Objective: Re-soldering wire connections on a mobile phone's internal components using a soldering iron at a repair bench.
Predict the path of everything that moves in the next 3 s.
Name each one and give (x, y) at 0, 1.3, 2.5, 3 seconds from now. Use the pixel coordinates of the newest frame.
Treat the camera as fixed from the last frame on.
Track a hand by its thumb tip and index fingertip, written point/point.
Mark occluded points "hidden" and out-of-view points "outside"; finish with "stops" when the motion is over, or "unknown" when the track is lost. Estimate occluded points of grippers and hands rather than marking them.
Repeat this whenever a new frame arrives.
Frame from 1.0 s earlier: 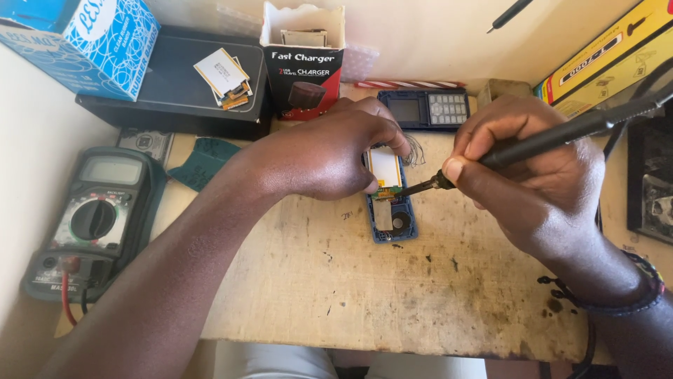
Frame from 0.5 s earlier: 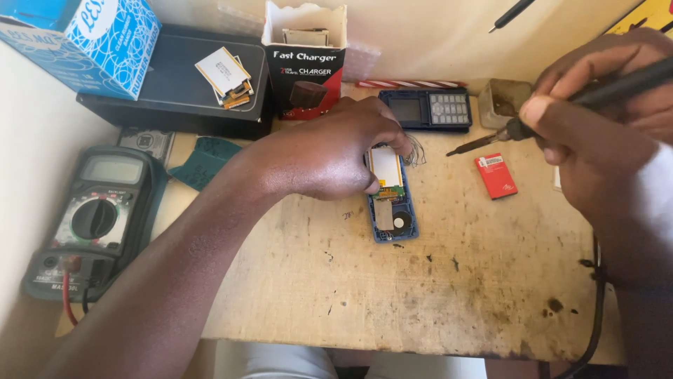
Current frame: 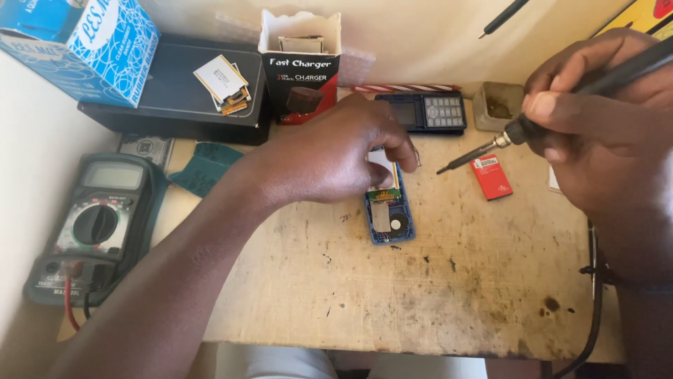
black soldering iron: (578, 100) (551, 118) (596, 98) (604, 91)
left hand: (385, 181)/(412, 170) (377, 142)/(405, 160) (415, 88)/(417, 90) (435, 63)/(374, 99)
right hand: (537, 105)/(564, 93) (482, 141)/(507, 133) (527, 98)/(565, 97) (544, 90)/(567, 89)

